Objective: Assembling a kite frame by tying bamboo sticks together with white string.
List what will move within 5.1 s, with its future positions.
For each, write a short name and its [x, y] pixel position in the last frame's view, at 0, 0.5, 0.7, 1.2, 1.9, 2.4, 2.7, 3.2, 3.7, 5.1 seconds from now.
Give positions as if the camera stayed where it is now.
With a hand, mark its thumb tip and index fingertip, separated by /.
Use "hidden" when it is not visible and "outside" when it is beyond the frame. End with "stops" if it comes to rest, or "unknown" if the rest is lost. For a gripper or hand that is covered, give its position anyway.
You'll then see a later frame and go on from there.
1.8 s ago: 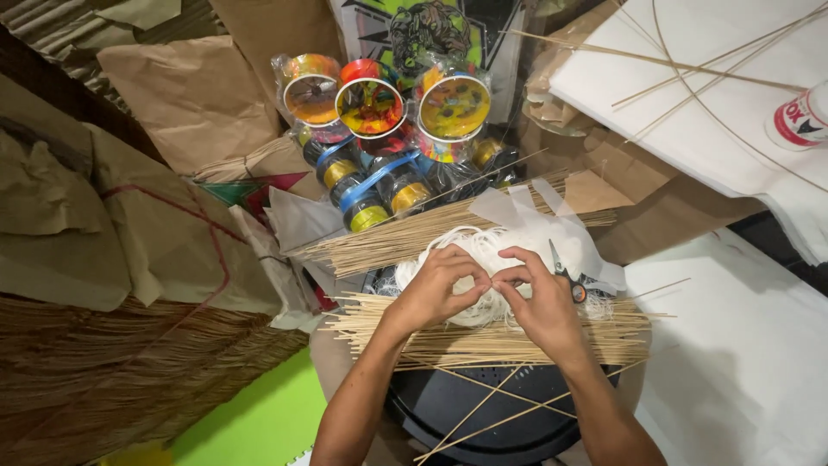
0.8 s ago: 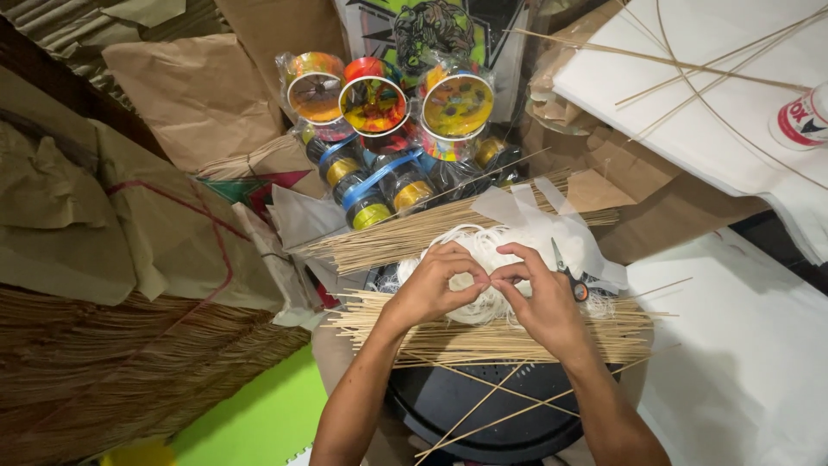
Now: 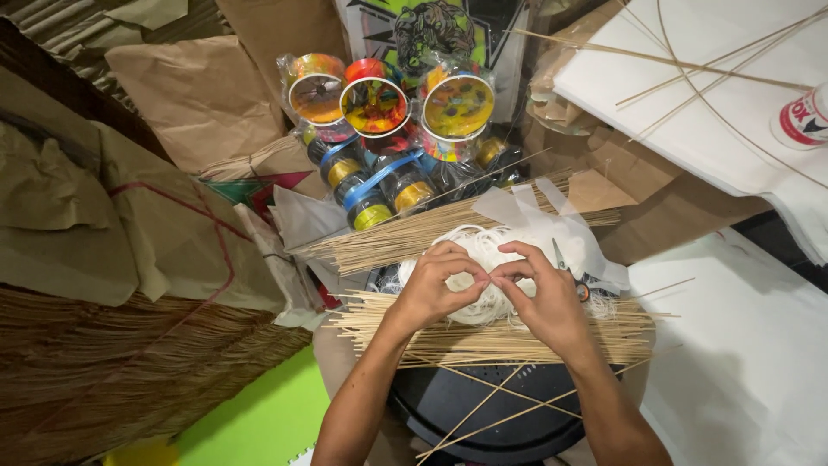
left hand: [485, 284]/[482, 284] [488, 283]/[483, 282] [486, 282]/[483, 281] [485, 282]/[483, 280] [488, 285]/[485, 286] [488, 286]/[485, 288] [488, 286]/[485, 289] [487, 286]/[486, 291] [486, 288]/[485, 291] [497, 290]/[499, 291]
right hand: [500, 285]/[500, 252] [499, 284]/[500, 252] [498, 284]/[499, 252] [500, 281]/[502, 254] [499, 281]/[502, 258] [495, 289]/[499, 262] [494, 291]/[498, 262] [492, 295]/[497, 265] [493, 294]/[490, 285] [504, 285]/[504, 280]

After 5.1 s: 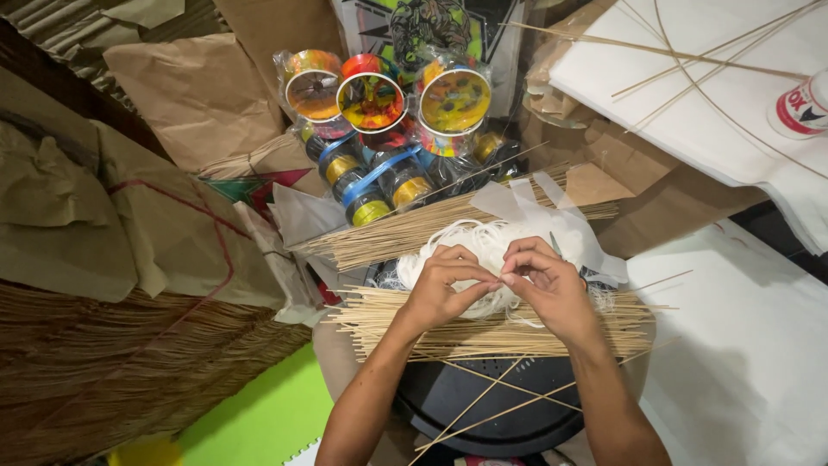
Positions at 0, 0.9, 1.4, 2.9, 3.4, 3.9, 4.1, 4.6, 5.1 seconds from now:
thin white string: [501, 280] [499, 277] [505, 268] [530, 241] [549, 261] [542, 263] [576, 233] [540, 251] [569, 239]
left hand: [494, 284]/[496, 285] [488, 281]/[491, 281] [485, 277]/[489, 277] [413, 259]/[416, 271] [474, 275]/[480, 269] [492, 280]/[495, 284] [451, 255]/[457, 266] [428, 253]/[439, 257] [466, 275]/[471, 281]
right hand: [502, 278]/[502, 274] [501, 289]/[510, 252] [518, 265]/[520, 250] [644, 216]/[638, 211] [616, 257]/[634, 268] [605, 245]/[591, 250] [706, 212]/[696, 209] [639, 270]/[682, 238] [691, 214]/[671, 207]

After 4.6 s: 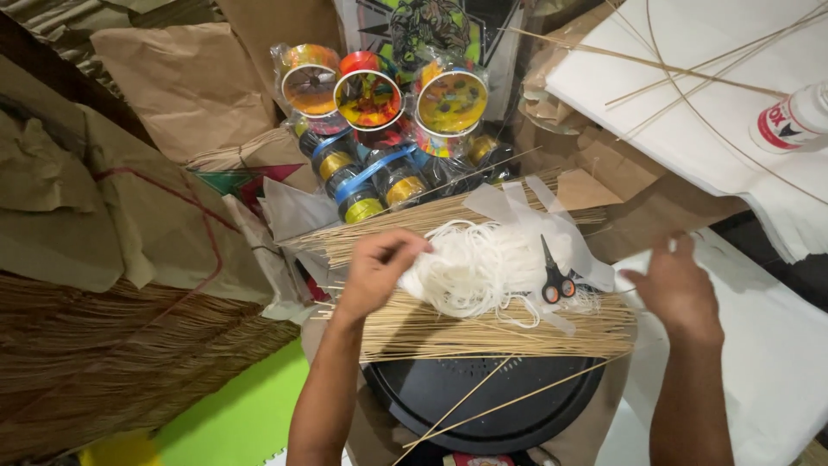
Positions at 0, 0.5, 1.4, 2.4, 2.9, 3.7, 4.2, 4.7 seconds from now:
thin white string: [530, 246] [558, 237] [524, 274] [531, 247] [503, 236] [566, 236] [570, 228] [558, 244]
left hand: [421, 245]/[432, 249] [458, 268]/[462, 275] [491, 284]/[493, 286] [470, 257]/[481, 267] [435, 234]/[445, 242] [473, 260]/[481, 270] [461, 248]/[469, 262] [553, 280]/[562, 247]
right hand: [622, 270]/[664, 240] [673, 216]/[654, 209] [572, 262]/[550, 268] [613, 216]/[591, 230] [649, 231]/[659, 193] [636, 244]/[656, 197] [700, 201]/[685, 196] [570, 249]/[561, 248]

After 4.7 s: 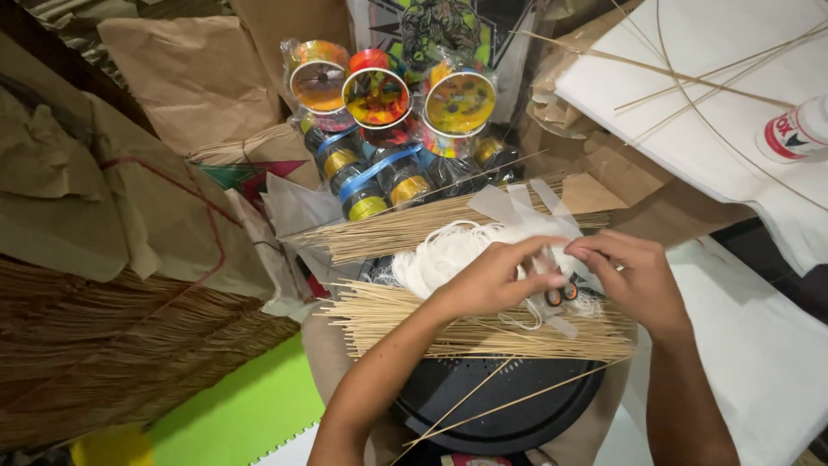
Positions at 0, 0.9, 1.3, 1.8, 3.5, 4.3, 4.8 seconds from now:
thin white string: [568, 246] [554, 244] [559, 251] [571, 233] [747, 188] [687, 253] [684, 239]
left hand: [563, 281]/[572, 249] [517, 246]/[524, 260] [522, 263]/[525, 269] [512, 232]/[519, 240] [619, 293]/[637, 280] [715, 261]/[760, 215] [684, 237]/[626, 243]
right hand: [579, 252]/[570, 250] [598, 255]/[584, 220] [599, 233]/[591, 229] [618, 229]/[641, 201] outside [612, 224]/[617, 190] [693, 242]/[690, 239]

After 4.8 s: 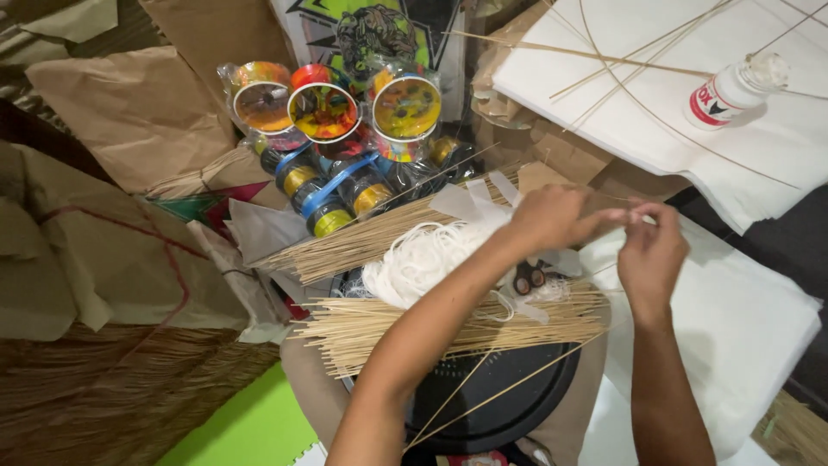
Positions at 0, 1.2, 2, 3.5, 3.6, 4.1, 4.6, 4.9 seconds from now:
thin white string: [629, 215] [596, 201] [639, 202] [635, 229] [641, 225] [626, 227] [624, 222] [616, 199]
left hand: [626, 214]/[577, 225] [555, 238]/[557, 225] [546, 246]/[546, 248] [598, 257]/[600, 243] [571, 257]/[588, 226] [589, 241]/[570, 204] [572, 246]/[589, 241] [569, 229]/[573, 210]
right hand: [639, 216]/[636, 214] [631, 190]/[629, 193] [767, 192]/[772, 191] [703, 228]/[708, 226] [720, 232]/[731, 229] [692, 242]/[692, 243] [677, 210]/[675, 214] [671, 193]/[669, 192]

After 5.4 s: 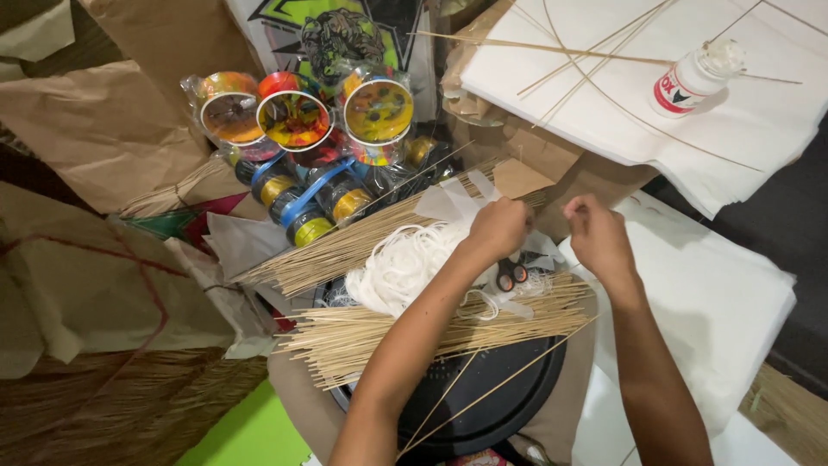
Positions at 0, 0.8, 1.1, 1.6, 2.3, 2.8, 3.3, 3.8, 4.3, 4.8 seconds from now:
thin white string: [551, 210] [548, 226] [540, 228] [534, 235] [510, 281] [518, 281] [517, 286] [516, 288] [505, 296] [513, 293]
thin bamboo stick: [502, 384] [502, 384] [477, 400] [466, 345] [482, 310] [477, 305] [465, 301] [466, 309] [447, 300] [377, 356]
thin bamboo stick: [440, 400] [440, 400] [397, 447] [428, 372] stops
left hand: [523, 229]/[524, 227] [449, 371]/[449, 366] [468, 395]/[463, 385] [438, 363]/[436, 363] [384, 320]/[382, 320] [356, 306]/[352, 304] [373, 290]/[369, 278] [344, 304]/[322, 279] [334, 299]/[345, 293] [264, 272]/[266, 250]
right hand: [569, 213]/[570, 212] [550, 224]/[549, 227] [541, 222]/[542, 226] [536, 235]/[534, 235] [513, 294]/[511, 287] [522, 290]/[519, 283] [520, 294]/[518, 288] [519, 297]/[518, 293] [510, 307]/[507, 302] [515, 295]/[514, 293]

